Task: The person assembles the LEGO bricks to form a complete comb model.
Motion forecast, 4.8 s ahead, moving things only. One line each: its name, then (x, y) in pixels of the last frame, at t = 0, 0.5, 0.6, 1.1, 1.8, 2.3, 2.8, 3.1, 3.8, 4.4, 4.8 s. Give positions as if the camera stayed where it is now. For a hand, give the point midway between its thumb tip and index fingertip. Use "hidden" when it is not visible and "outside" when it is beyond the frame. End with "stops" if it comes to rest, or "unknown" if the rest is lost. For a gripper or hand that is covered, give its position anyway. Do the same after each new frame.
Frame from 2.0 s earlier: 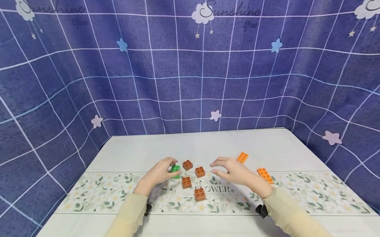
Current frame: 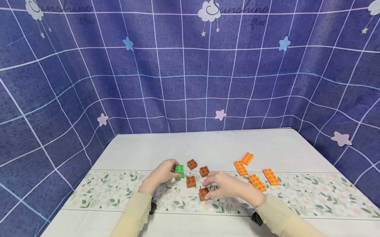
green square brick: (180, 171) (180, 171) (180, 171) (181, 169) (185, 168) (191, 169) (202, 174) (207, 177) (212, 183) (213, 187) (215, 189)
brown square brick: (204, 194) (204, 194) (204, 195) (205, 194) (212, 183) (216, 182) (221, 179) (224, 178) (221, 178) (215, 180) (212, 180)
left hand: (177, 171) (177, 172) (177, 172) (178, 169) (182, 168) (189, 169) (199, 175) (205, 179) (210, 185) stops
right hand: (200, 192) (200, 195) (200, 195) (200, 196) (206, 183) (210, 182) (216, 180) (217, 179) (215, 178) (209, 181) (207, 181)

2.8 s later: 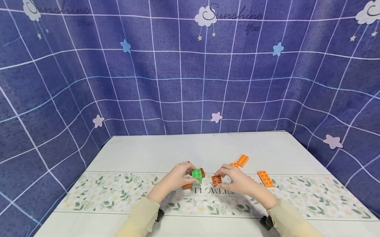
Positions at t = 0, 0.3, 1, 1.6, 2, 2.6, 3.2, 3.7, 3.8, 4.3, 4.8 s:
green square brick: (197, 176) (203, 179) (208, 184) (209, 188) (210, 191) stops
brown square brick: (217, 180) (219, 180) (216, 179) (210, 181) stops
left hand: (195, 177) (200, 180) (205, 186) (205, 187) (205, 186) (206, 187) (206, 185) (205, 187) stops
right hand: (211, 181) (213, 181) (210, 180) (204, 182) (203, 182) (203, 182) (203, 184) (203, 183) (203, 183) (204, 183) (210, 178)

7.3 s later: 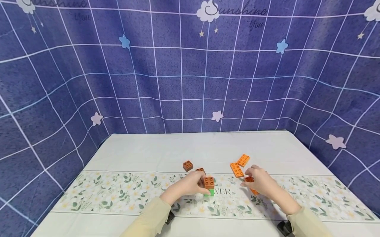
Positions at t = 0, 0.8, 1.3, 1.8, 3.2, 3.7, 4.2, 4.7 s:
orange flat rectangular plate: (252, 186) (252, 185) (250, 184) (247, 177) (235, 169) (228, 168) (222, 169) (216, 173)
right hand: (239, 180) (246, 187) (245, 186) (241, 178) (228, 167) (221, 167) (215, 168) (210, 173)

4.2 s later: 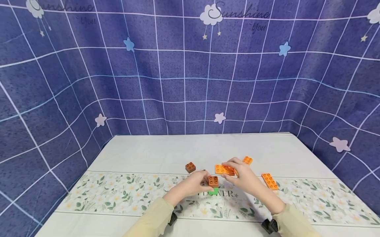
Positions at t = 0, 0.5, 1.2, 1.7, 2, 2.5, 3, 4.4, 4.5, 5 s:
orange flat rectangular plate: (225, 170) (220, 175) (218, 178) stops
right hand: (217, 169) (213, 174) (211, 177) (211, 178) stops

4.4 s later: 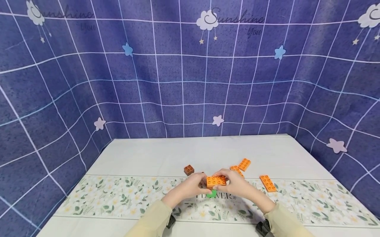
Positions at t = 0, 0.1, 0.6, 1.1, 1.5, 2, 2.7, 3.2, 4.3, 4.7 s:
brown square brick: hidden hidden hidden (190, 186) (190, 186) (188, 187) (188, 186) (192, 179) (198, 175) (202, 174)
left hand: (207, 189) (207, 189) (207, 189) (199, 185) (192, 183) (188, 186) (185, 188) (190, 179) (195, 173) (200, 175)

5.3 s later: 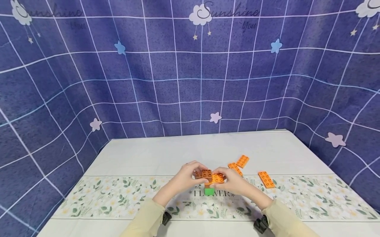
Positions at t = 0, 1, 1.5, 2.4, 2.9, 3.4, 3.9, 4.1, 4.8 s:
right hand: (206, 180) (206, 180) (206, 180) (206, 180) (207, 182) (207, 181) (207, 182) (207, 181) (218, 179)

